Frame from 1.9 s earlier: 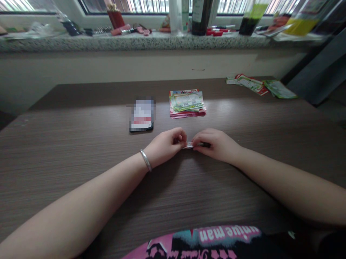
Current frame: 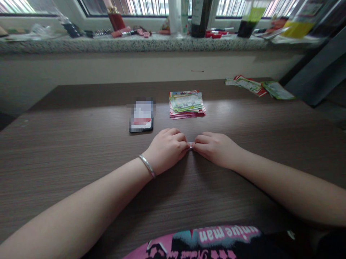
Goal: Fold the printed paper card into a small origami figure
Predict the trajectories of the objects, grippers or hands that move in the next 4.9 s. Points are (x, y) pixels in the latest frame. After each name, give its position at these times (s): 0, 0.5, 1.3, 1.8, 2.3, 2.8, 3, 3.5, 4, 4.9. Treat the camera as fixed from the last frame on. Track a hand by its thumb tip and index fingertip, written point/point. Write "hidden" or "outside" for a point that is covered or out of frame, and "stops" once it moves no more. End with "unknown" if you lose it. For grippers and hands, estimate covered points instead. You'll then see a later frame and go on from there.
left hand: (190, 148)/(186, 149) (193, 151)/(191, 151) (185, 154)/(197, 150) (185, 154)/(198, 149) (185, 153)/(198, 148) (187, 152)/(193, 150) (187, 152)/(193, 150) (188, 149)/(193, 148) (189, 150)/(191, 150) (187, 149)/(186, 149)
right hand: (196, 150)/(196, 151) (197, 144)/(196, 144) (200, 142)/(192, 140) (202, 141)/(194, 139) (200, 140)/(194, 134) (198, 147)/(195, 145) (199, 148)/(197, 146) (197, 150)/(196, 148) (197, 147)/(197, 150) (195, 149)/(194, 149)

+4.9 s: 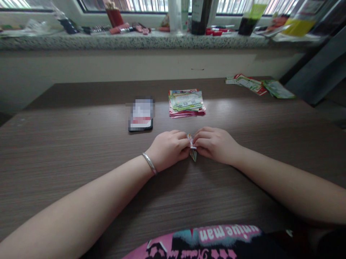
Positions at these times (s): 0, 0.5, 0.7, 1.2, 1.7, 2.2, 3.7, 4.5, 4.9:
left hand: (188, 148)/(187, 148) (189, 148)/(186, 146) (189, 147)/(186, 145) (189, 145)/(187, 146) (188, 145)/(187, 146) (188, 145)/(186, 147) (190, 145)/(189, 140) (188, 147)/(190, 145) (184, 152)/(190, 149)
right hand: (195, 148)/(195, 148) (196, 146)/(195, 148) (195, 146)/(194, 146) (195, 145)/(196, 146) (196, 146)/(195, 146) (195, 146)/(194, 147) (193, 142)/(198, 144) (193, 147)/(194, 146) (196, 147)/(195, 148)

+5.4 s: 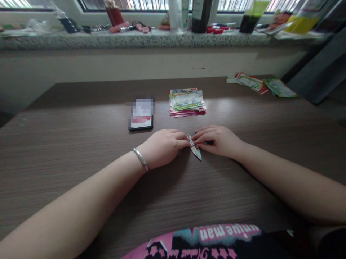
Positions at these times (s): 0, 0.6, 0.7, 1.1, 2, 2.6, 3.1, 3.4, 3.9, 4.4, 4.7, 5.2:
left hand: (182, 146)/(192, 147) (188, 144)/(188, 140) (188, 144)/(189, 141) (187, 145)/(186, 142) (189, 144)/(190, 141) (189, 143)/(185, 145) (188, 144)/(191, 143) (188, 145)/(192, 143) (189, 147)/(195, 144) (183, 146)/(193, 144) (187, 143)/(190, 143) (187, 143)/(188, 141)
right hand: (198, 145)/(194, 147) (193, 148)/(193, 143) (193, 148)/(193, 143) (193, 147)/(192, 142) (194, 144)/(195, 143) (195, 148)/(194, 145) (196, 142)/(197, 142) (198, 141)/(198, 142) (197, 140)/(200, 143) (202, 143)/(196, 144) stops

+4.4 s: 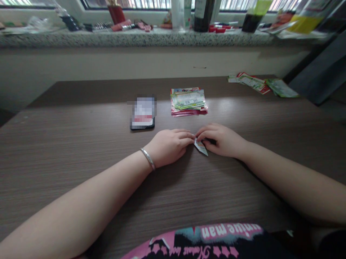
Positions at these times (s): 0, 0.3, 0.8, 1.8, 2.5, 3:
small folded printed paper card: (200, 146) (196, 146) (193, 144) (194, 142) (194, 139) (193, 138)
left hand: (185, 146)/(195, 143) (189, 143)/(193, 142) (189, 142)/(191, 141) (194, 149)/(194, 145) (193, 142)/(191, 143) (190, 143)/(191, 143)

